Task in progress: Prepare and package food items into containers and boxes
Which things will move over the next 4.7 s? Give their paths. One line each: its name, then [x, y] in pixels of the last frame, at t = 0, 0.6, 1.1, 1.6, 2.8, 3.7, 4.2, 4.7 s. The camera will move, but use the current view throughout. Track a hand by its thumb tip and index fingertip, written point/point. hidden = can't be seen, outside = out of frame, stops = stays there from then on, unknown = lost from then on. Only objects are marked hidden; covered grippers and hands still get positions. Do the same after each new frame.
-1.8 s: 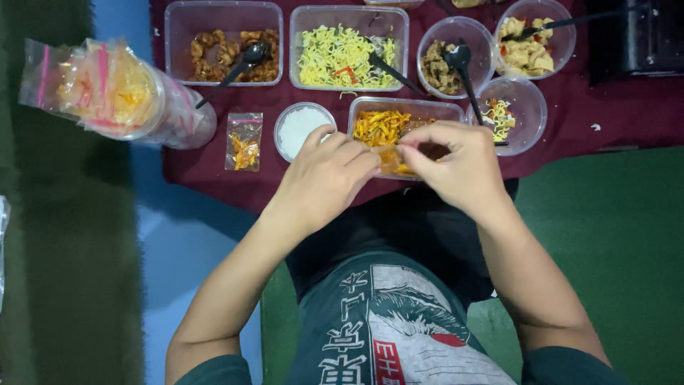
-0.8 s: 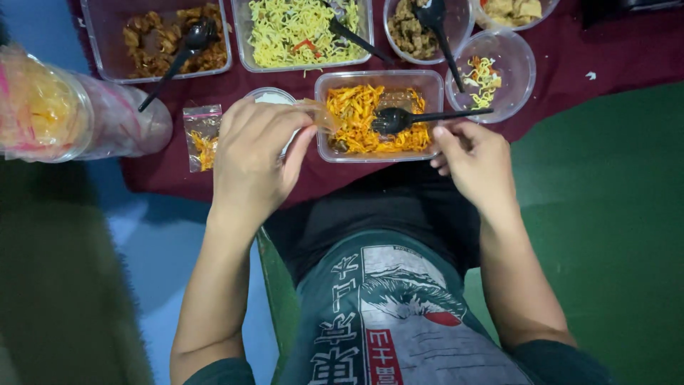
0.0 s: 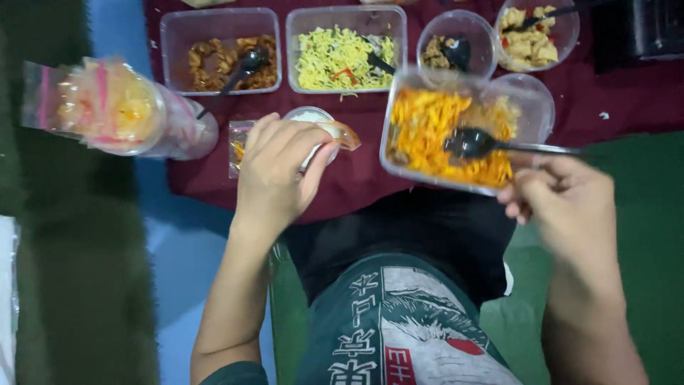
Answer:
small zip bag for brown meat: [341, 135] [292, 134] [281, 117] [316, 111] [382, 129] [351, 136] [333, 155] [337, 150]
rectangular tub of orange shredded food: [462, 133] outside outside outside stops
black plastic spoon: [500, 145] outside outside hidden hidden hidden hidden hidden
round clear cup with a little noodles: [526, 98] [526, 98] [526, 98] [526, 98] [600, 100] [556, 114] stops
left hand: [333, 145]/[329, 144] [286, 145]/[283, 147] [274, 129]/[270, 128] [307, 124]/[304, 124] [374, 137]/[371, 136] [344, 145]/[341, 144] [331, 167]/[324, 160] [331, 163]/[326, 157]
right hand: [520, 173]/[509, 162] outside outside [443, 61]/[443, 48] [629, 124]/[620, 120] [544, 125]/[559, 117] [387, 108]/[390, 74] [427, 107]/[438, 85]

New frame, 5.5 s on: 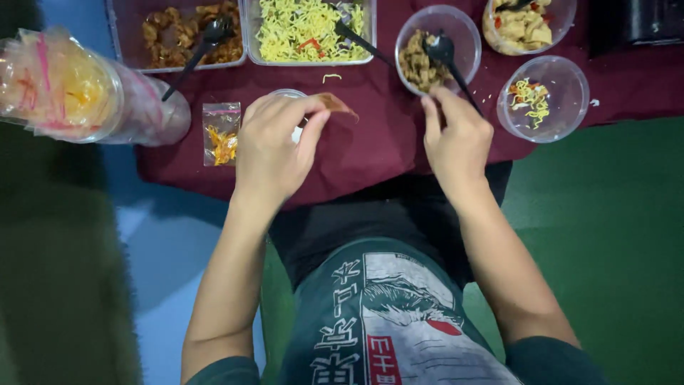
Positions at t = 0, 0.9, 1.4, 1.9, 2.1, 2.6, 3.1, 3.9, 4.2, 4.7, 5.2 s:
small zip bag for brown meat: [335, 105] [389, 125] [378, 109] [377, 107] [365, 112] [365, 122] [366, 124] [366, 123] [370, 121] [376, 121] [396, 108]
round clear cup of brown meat: [438, 51] [432, 119] stops
black plastic spork: [453, 68] [453, 68] [453, 68] [453, 97] [468, 110] [461, 118] [454, 117] [435, 119] [458, 112] [455, 106] [482, 101]
left hand: [327, 112]/[325, 109] [389, 132]/[379, 122] [373, 108]/[360, 109] [373, 106]/[362, 103] [363, 110]/[351, 108] [363, 119]/[352, 118] [366, 121]/[353, 121] [367, 120]/[359, 117] [373, 122]/[363, 116] [376, 118]/[366, 117] [394, 107]/[388, 103]
right hand: [424, 100]/[429, 92] [409, 114]/[401, 118] [439, 138]/[474, 116] [482, 94]/[473, 84] [491, 107]/[480, 105] [493, 110]/[479, 110] [483, 113]/[471, 109] [469, 122]/[463, 112] [494, 117]/[489, 106] [488, 114]/[482, 107] [522, 112]/[518, 108]

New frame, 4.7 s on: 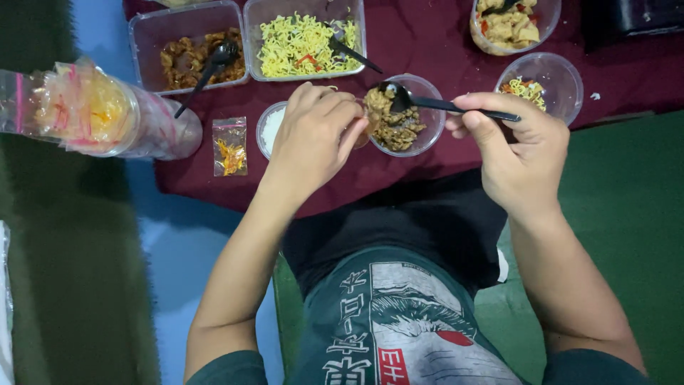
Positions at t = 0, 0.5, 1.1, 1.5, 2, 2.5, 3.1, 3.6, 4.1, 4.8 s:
small zip bag for brown meat: [366, 123] [381, 109] [423, 95] [424, 94] [416, 91] [392, 101] [385, 103] [399, 96] [398, 96] [384, 86]
black plastic spork: [440, 105] [460, 97] [503, 97] [498, 99] [504, 90] [443, 112] [455, 111] [468, 105] [462, 104] [443, 114]
left hand: [365, 120]/[356, 119] [379, 109]/[373, 105] [413, 97]/[411, 91] [416, 97]/[415, 84] [409, 88]/[404, 90] [385, 101]/[380, 102] [382, 110]/[373, 105] [391, 104]/[380, 105] [391, 102]/[381, 104] [376, 64]/[370, 77]
right hand: [465, 108]/[460, 102] [493, 103]/[489, 99] [536, 100]/[528, 105] [526, 102]/[521, 112] [530, 123]/[527, 119] [454, 122]/[449, 116] [487, 111]/[482, 106] [494, 123]/[489, 121] [484, 120]/[481, 115] [468, 109]/[468, 107]

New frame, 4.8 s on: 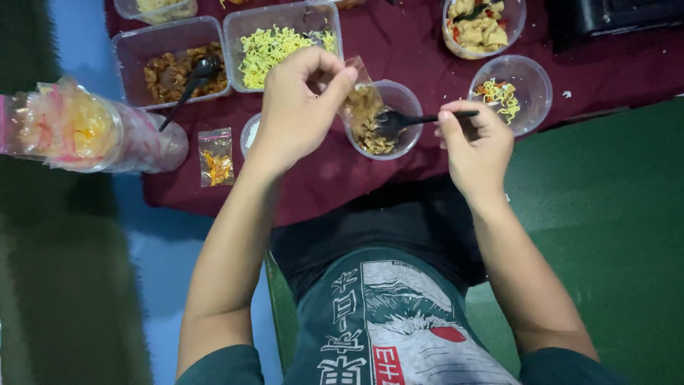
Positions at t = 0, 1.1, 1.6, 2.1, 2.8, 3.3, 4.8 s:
small zip bag for brown meat: [360, 94] [373, 138] [365, 169] [363, 160] [358, 156] [354, 151] [225, 172]
black plastic spork: [419, 119] [381, 132] stops
left hand: [351, 73]/[346, 86] [370, 142]/[368, 118] [359, 172]/[360, 171] [346, 161]/[348, 157] [347, 151]/[346, 144] [348, 152]/[348, 144] [205, 158]/[214, 152]
right hand: [445, 113]/[444, 111] [379, 136]/[382, 137] [365, 162]/[370, 164] [369, 155]/[373, 153] [364, 141]/[366, 144] [357, 141]/[361, 142] [351, 163]/[352, 146]

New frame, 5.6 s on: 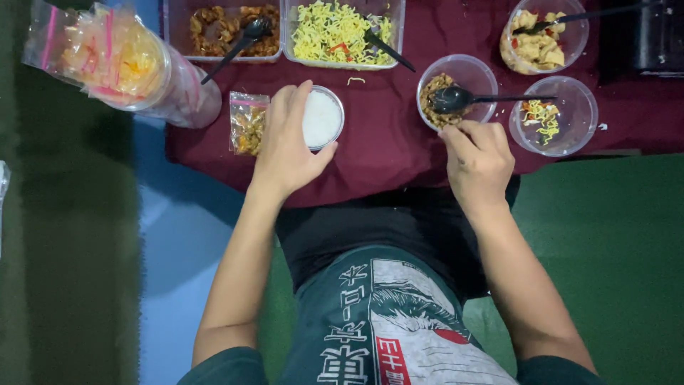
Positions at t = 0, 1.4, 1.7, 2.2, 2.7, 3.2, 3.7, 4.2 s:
small zip bag for brown meat: [250, 128] [250, 128] [250, 128] [250, 128] [250, 125] [257, 117] [252, 107] [104, 127]
round clear cup with a little noodles: [554, 117] [554, 117] [554, 117] [538, 113] stops
round clear cup of brown meat: [457, 94] [455, 36] stops
small round cup of white rice: [318, 118] [362, 115] [362, 115] [362, 115] [362, 115] [360, 115] [356, 118] outside
left hand: [336, 150]/[309, 82] [325, 67]/[328, 58] [333, 77]/[332, 65] [297, 143]/[291, 131] [243, 126]/[213, 113] [257, 115]/[247, 114] [249, 110]/[242, 108] [69, 111]/[67, 115]
right hand: [448, 127]/[446, 133] [435, 116]/[440, 118] [477, 127]/[490, 116] [514, 142]/[514, 136] [428, 158]/[436, 153] [347, 155]/[389, 86] [338, 147]/[364, 87] [122, 61]/outside

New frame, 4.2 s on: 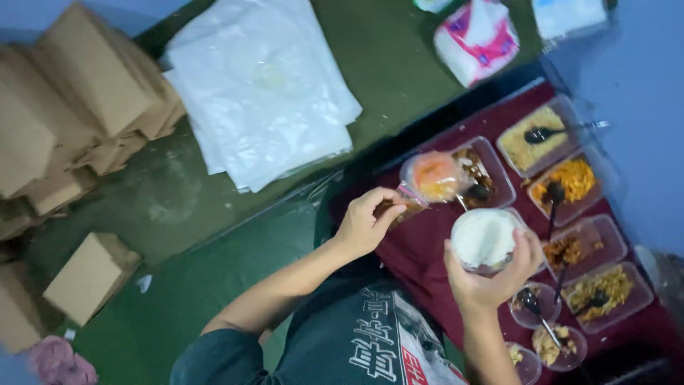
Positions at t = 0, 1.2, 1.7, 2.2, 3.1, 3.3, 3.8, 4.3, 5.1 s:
small zip bag for brown meat: [399, 209] [178, 221] [161, 172] [168, 162] [168, 162] [168, 162] [168, 162] [168, 162] hidden
small round cup of white rice: [484, 241] [370, 185] [255, 134] [269, 133] [274, 137] [282, 126] [290, 118] [305, 126] [305, 126]
brown cardboard box: [91, 278] [91, 278] [91, 278] [27, 302] outside stops
left hand: [404, 206]/[400, 203] [152, 218]/[156, 219] [146, 170]/[141, 168] [102, 277]/[49, 228] outside outside [12, 197]/outside [80, 274]/[2, 258] [122, 109]/[112, 98]
right hand: [448, 239]/[516, 231] [336, 235]/[363, 178] [193, 161]/[193, 108] [202, 158]/[199, 108] [187, 158]/[187, 118] [202, 146]/[199, 109] [219, 158]/[217, 93] [226, 150]/[223, 95] [232, 157]/[243, 83]

